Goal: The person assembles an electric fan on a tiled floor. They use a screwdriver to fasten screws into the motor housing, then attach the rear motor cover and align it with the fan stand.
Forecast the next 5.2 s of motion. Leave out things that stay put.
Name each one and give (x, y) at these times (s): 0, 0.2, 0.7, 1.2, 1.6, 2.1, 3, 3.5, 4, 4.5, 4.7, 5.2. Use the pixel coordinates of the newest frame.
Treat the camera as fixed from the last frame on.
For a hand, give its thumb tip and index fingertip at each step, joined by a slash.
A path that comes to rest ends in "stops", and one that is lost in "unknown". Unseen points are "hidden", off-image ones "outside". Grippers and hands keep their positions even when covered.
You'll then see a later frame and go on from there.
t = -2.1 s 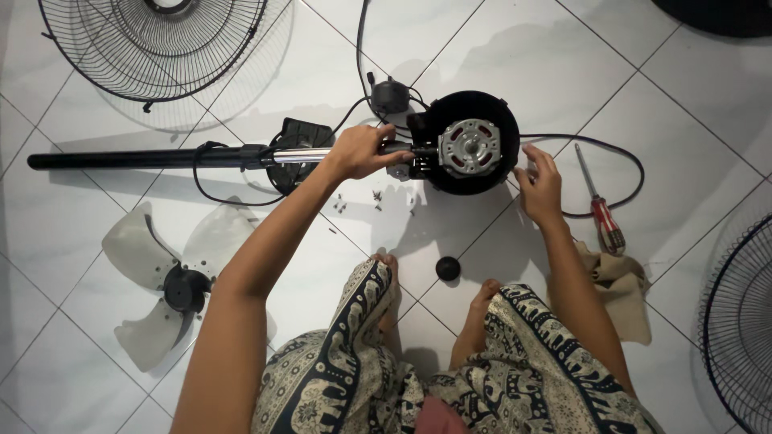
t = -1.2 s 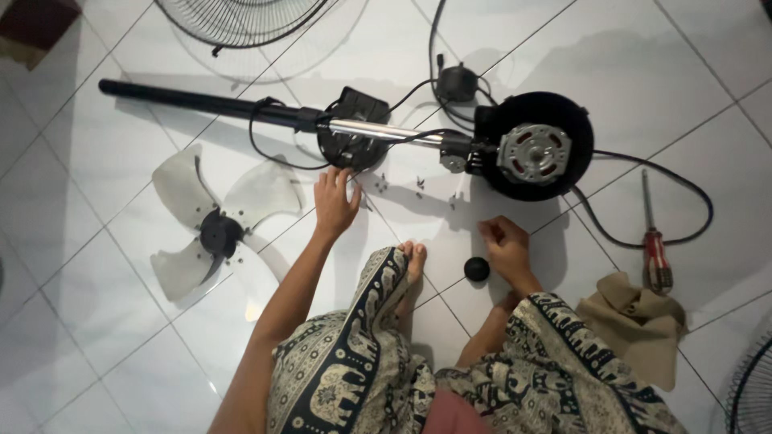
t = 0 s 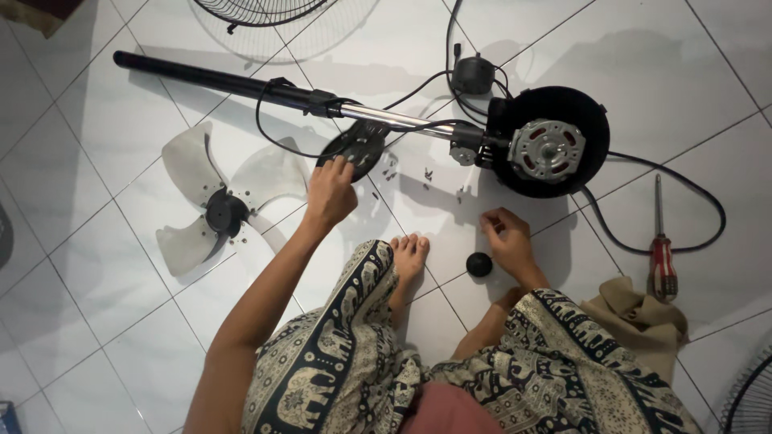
black plastic motor cover: (355, 149) (349, 162) (357, 194) (507, 216) (551, 175) (546, 163) (539, 134) (537, 109) (542, 92) (540, 91) (541, 97) (545, 104)
left hand: (345, 184)/(349, 176) (322, 173)/(319, 170) (328, 183)/(332, 170) (532, 188)/(583, 163) (530, 143)/(520, 116) (536, 130)/(538, 107) (511, 67)/(510, 42) (471, 157)/(476, 95) (482, 132)/(464, 97) (480, 137)/(458, 105) (480, 141)/(460, 104) (480, 145)/(454, 118)
right hand: (483, 220)/(483, 219) (482, 218)/(482, 217) (487, 219)/(490, 220) (510, 229)/(515, 234) (556, 211)/(557, 204) (565, 200)/(596, 183) (548, 141)/(553, 138) (566, 84)/(568, 88) (543, 122)/(577, 46) (563, 155)/(555, 72) (575, 157)/(561, 77) (570, 172)/(561, 76)

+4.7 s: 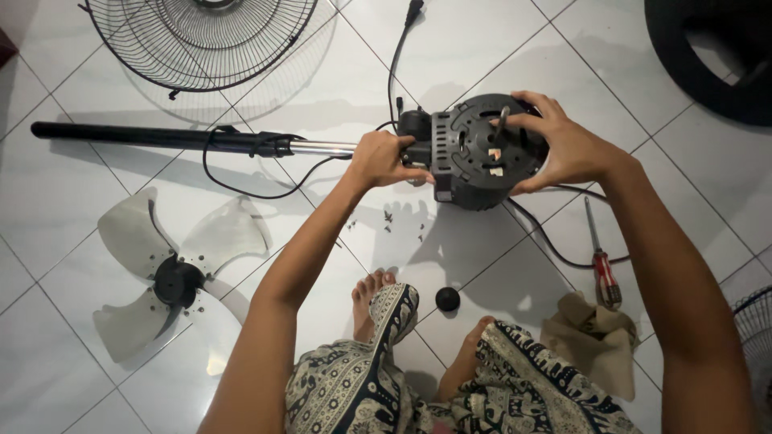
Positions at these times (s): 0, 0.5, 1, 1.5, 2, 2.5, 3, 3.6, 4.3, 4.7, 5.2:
black plastic motor cover: (485, 145) (488, 149) (495, 160) (495, 169) (494, 167) (493, 169) (493, 169) (496, 168) (490, 172) stops
fan stand pole with motor: (309, 147) (310, 150) (316, 159) stops
left hand: (432, 183)/(409, 145) (432, 186)/(405, 158) (438, 212)/(439, 124) (446, 200)/(439, 132) (448, 200)/(443, 135) (447, 204)/(453, 137) (452, 203)/(460, 131) (450, 207)/(458, 119) (450, 208)/(449, 124) (454, 205)/(450, 136) (454, 208)/(452, 136)
right hand: (519, 200)/(500, 126) (516, 211)/(500, 123) (513, 217)/(503, 131) (520, 229)/(498, 149) (512, 232)/(498, 143) (516, 232)/(486, 145) (518, 231)/(494, 144) (517, 230)/(499, 145) (507, 233)/(480, 146) (512, 234)/(483, 161) (519, 234)/(476, 157)

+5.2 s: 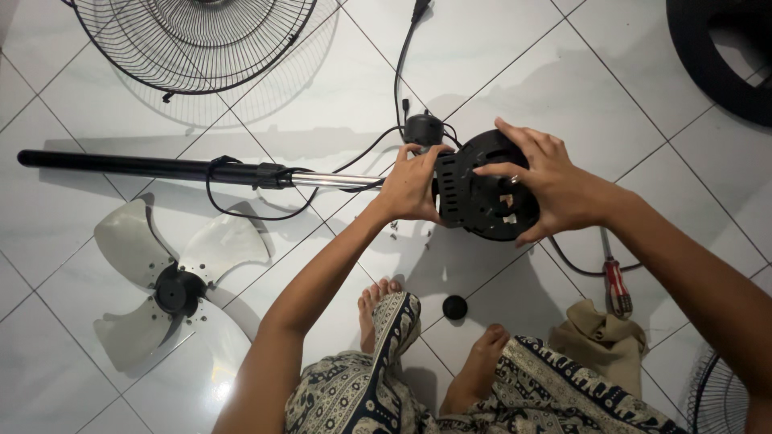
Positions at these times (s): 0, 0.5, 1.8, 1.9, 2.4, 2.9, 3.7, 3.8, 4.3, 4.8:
black plastic motor cover: (489, 187) (487, 188) (485, 192) (486, 193) (491, 188) (486, 191) (478, 177) stops
left hand: (452, 223)/(450, 151) (446, 228)/(459, 146) (446, 221)/(453, 145) (448, 222)/(452, 149) (446, 221)/(447, 143) (453, 225)/(447, 152) (432, 221)/(449, 125) (432, 220)/(454, 120) (438, 217)/(447, 133) (436, 213)/(433, 131)
right hand: (519, 251)/(475, 173) (518, 251)/(477, 158) (510, 253)/(484, 160) (505, 252)/(482, 160) (526, 246)/(476, 164) (507, 254)/(480, 162) (482, 236)/(495, 146) (486, 232)/(496, 146) (500, 234)/(499, 154) (503, 237)/(493, 156)

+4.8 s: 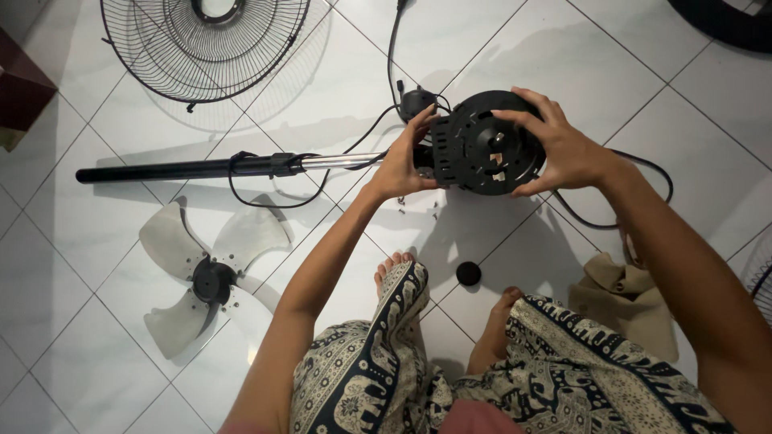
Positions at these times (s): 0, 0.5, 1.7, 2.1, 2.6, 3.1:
black plastic motor cover: (489, 142) (491, 145) (492, 144) (499, 145) (502, 149) (502, 153)
fan stand pole with motor: (321, 162) (322, 162) (327, 157) (327, 160) (339, 157) (341, 161)
left hand: (447, 186)/(433, 104) (446, 189)/(449, 125) (452, 197)/(462, 121) (488, 206)/(512, 83) (472, 212)/(535, 123) (463, 217)/(529, 140)
right hand: (517, 201)/(495, 119) (513, 208)/(512, 105) (497, 212)/(555, 114) (490, 208)/(552, 112) (495, 200)/(529, 117) (502, 201)/(522, 126)

